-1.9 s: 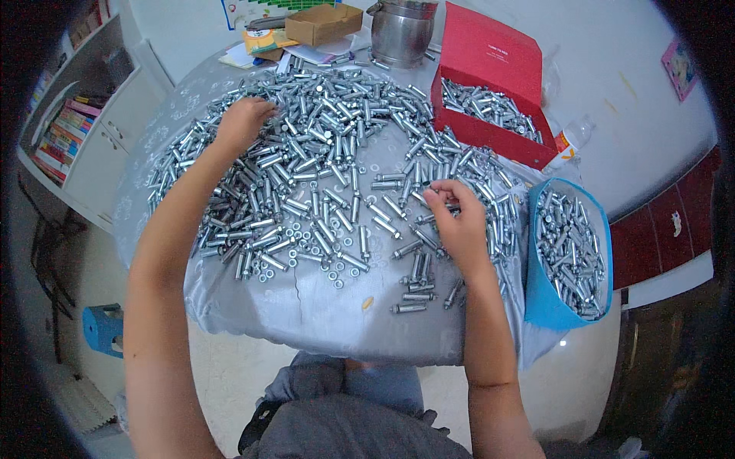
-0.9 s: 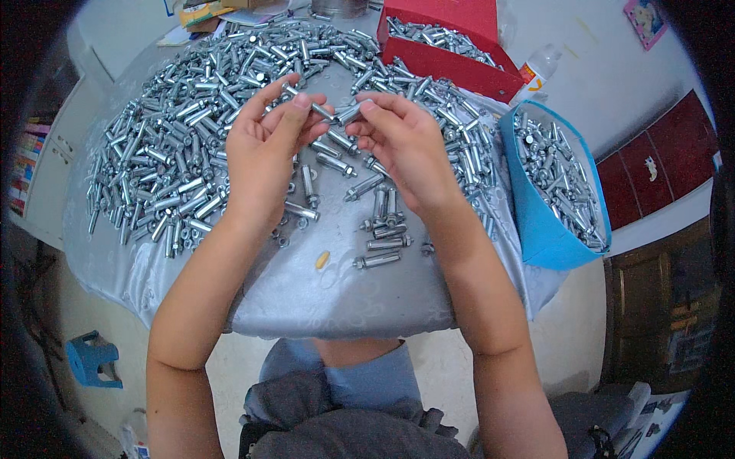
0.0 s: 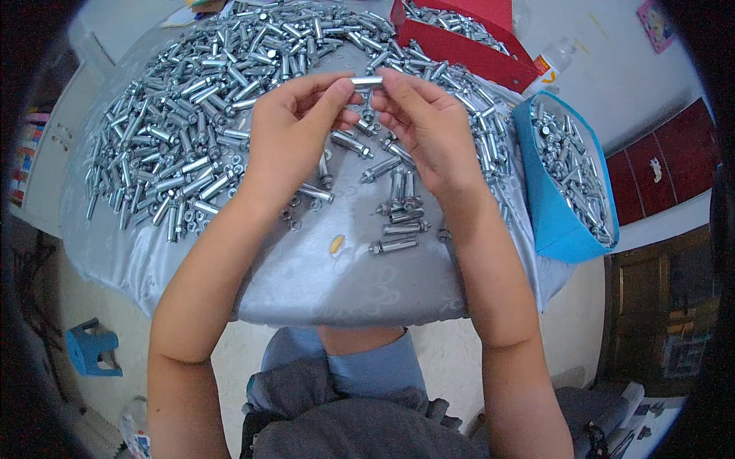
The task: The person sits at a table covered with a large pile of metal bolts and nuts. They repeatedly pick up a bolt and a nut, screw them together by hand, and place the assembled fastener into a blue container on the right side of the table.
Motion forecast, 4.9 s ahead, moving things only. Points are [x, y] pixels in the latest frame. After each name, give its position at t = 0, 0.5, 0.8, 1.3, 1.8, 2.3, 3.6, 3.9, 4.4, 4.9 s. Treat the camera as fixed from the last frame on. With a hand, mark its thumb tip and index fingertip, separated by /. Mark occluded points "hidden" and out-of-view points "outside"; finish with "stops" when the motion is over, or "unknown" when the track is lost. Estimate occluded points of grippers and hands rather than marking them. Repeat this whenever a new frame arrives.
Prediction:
silver threaded bolt: [348, 84] [327, 71] [315, 64] [268, 68] [287, 69] [296, 71] [326, 115] [325, 113] [320, 96] [317, 83]
silver metal sleeve: [366, 81] [327, 75] [304, 72] [266, 70] [284, 70] [293, 72] [318, 116] [318, 114] hidden hidden
small steel washer: hidden hidden hidden hidden hidden hidden [339, 112] [338, 111] [329, 95] [321, 82]
left hand: [349, 84]/[353, 81] [344, 74]/[355, 104] [305, 65]/[319, 80] [270, 53]/[289, 63] [284, 57]/[303, 70] [293, 60]/[312, 73] [329, 92]/[324, 118] [332, 88]/[323, 116] [353, 95]/[344, 122] [317, 72]/[320, 93]
right hand: [395, 79]/[380, 78] [412, 76]/[408, 68] [465, 66]/[464, 62] [331, 166]/[327, 150] [365, 151]/[345, 142] [337, 160]/[339, 145] [350, 118]/[350, 109] [351, 120]/[355, 109] [364, 119]/[368, 104] [367, 107]/[369, 100]

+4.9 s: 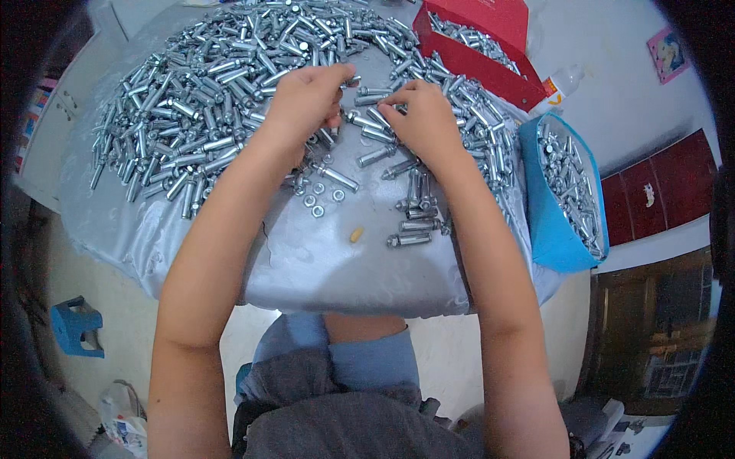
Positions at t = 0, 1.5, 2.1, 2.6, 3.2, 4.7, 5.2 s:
silver threaded bolt: [350, 80] hidden hidden hidden [377, 124] hidden hidden
left hand: [353, 70]/[352, 90] [391, 96]/[381, 120] [344, 50]/[348, 68] [381, 98]/[371, 119] [391, 102]/[371, 124] [380, 82]/[371, 109] [386, 93]/[373, 114]
right hand: [388, 109]/[390, 103] [392, 116]/[393, 103] [342, 170]/[333, 155] [389, 117]/[389, 108] [398, 123]/[387, 119] [390, 131]/[400, 115] [388, 142]/[399, 126]

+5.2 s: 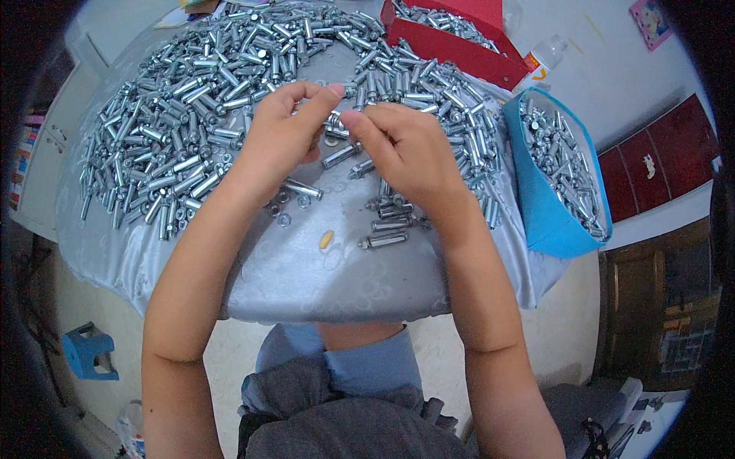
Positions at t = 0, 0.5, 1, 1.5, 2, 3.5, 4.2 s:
left hand: [340, 89]/[333, 112] [336, 88]/[332, 113] [335, 90]/[332, 113] [340, 88]/[340, 104] [335, 85]/[339, 96] [328, 113]/[308, 121] [299, 56]/[337, 72]
right hand: [347, 139]/[359, 121] [341, 137]/[352, 129] [342, 125]/[351, 138] [335, 131]/[347, 148] [341, 117]/[349, 157] [456, 49]/[457, 39] [510, 86]/[502, 85]

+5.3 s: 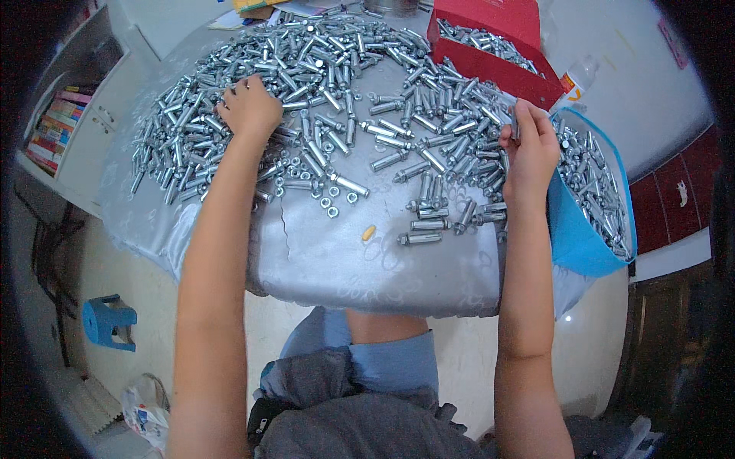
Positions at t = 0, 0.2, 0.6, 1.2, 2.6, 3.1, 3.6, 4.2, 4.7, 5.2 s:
silver metal sleeve: [514, 123] [515, 124] [513, 126] [505, 128] [491, 130] hidden hidden hidden hidden [456, 129]
left hand: [263, 98]/[254, 76] [262, 94]/[255, 74] [252, 92]/[238, 77] [239, 77]/[237, 72] [251, 55]/[240, 46] [245, 55]/[252, 31] [259, 50]/[268, 34] [257, 53]/[269, 40] [344, 125]/[365, 107] [350, 138]/[361, 96]
right hand: [521, 105]/[518, 102] [520, 106]/[517, 103] [517, 105]/[513, 104] [509, 109]/[505, 108] [494, 118]/[495, 116] [489, 117]/[490, 115] [479, 117]/[481, 114] [481, 114]/[481, 113] [474, 113]/[473, 111] [449, 135]/[449, 118]

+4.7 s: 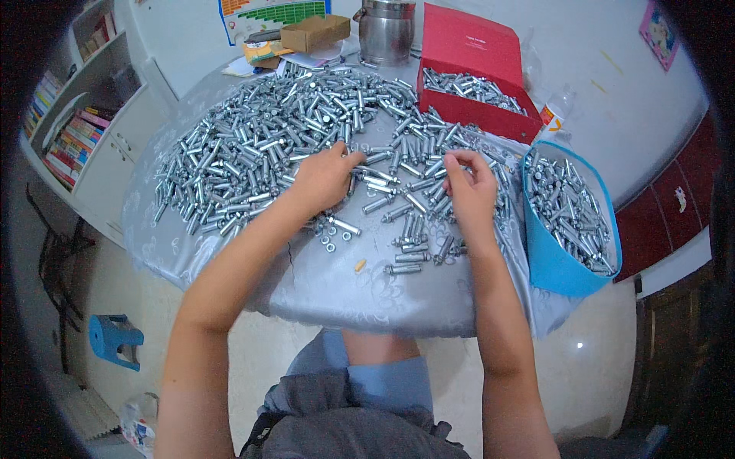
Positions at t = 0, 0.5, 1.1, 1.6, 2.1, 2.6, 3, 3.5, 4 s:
silver metal sleeve: hidden [433, 174] [409, 174] [399, 183] [392, 188] [379, 169] hidden hidden hidden
silver threaded bolt: hidden [349, 167] [358, 162] [359, 180] [378, 186] [381, 169] [373, 162] [365, 155] [356, 148]
left hand: [339, 174]/[356, 158] [343, 186]/[352, 149] [355, 150]/[351, 144] [384, 182]/[378, 182] [392, 182]/[391, 186] [373, 165]/[384, 175] [346, 143]/[344, 156] [337, 139]/[344, 150] [348, 145]/[353, 154]
right hand: [446, 159]/[447, 157] [426, 180]/[426, 164] [414, 185]/[414, 165] [409, 193]/[407, 179] [401, 197]/[399, 182] [399, 194]/[405, 161] [453, 159]/[454, 154] [410, 180]/[412, 174] [406, 167]/[403, 153]

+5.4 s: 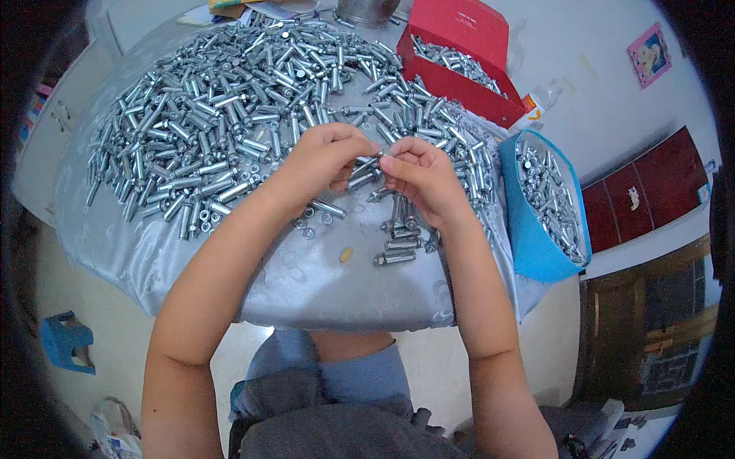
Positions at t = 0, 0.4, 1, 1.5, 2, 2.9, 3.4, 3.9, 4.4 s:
silver threaded bolt: [372, 156] [380, 156] [367, 145] [352, 121] [346, 121] [363, 156] [363, 166] [357, 149] [355, 150]
small steel washer: [381, 155] [386, 154] [372, 146] [354, 122] [348, 121] [358, 150] [364, 167] [361, 149] [358, 150]
steel hex nut: [326, 218] [326, 218] [326, 218] [326, 218] [339, 198] [372, 155] [370, 167] [369, 150] [368, 151]
left hand: [373, 145]/[373, 155] [379, 151]/[371, 162] [366, 127]/[358, 147] [351, 106]/[350, 130] [347, 109]/[352, 129] [367, 127]/[359, 160] [374, 131]/[365, 175] [359, 120]/[347, 159] [357, 120]/[346, 160]
right hand: [387, 160]/[388, 154] [387, 167]/[386, 161] [380, 155]/[380, 146] [357, 202]/[358, 185] [351, 204]/[351, 188] [382, 160]/[375, 155] [381, 166]/[372, 161] [383, 152]/[374, 136] [376, 165]/[379, 150]

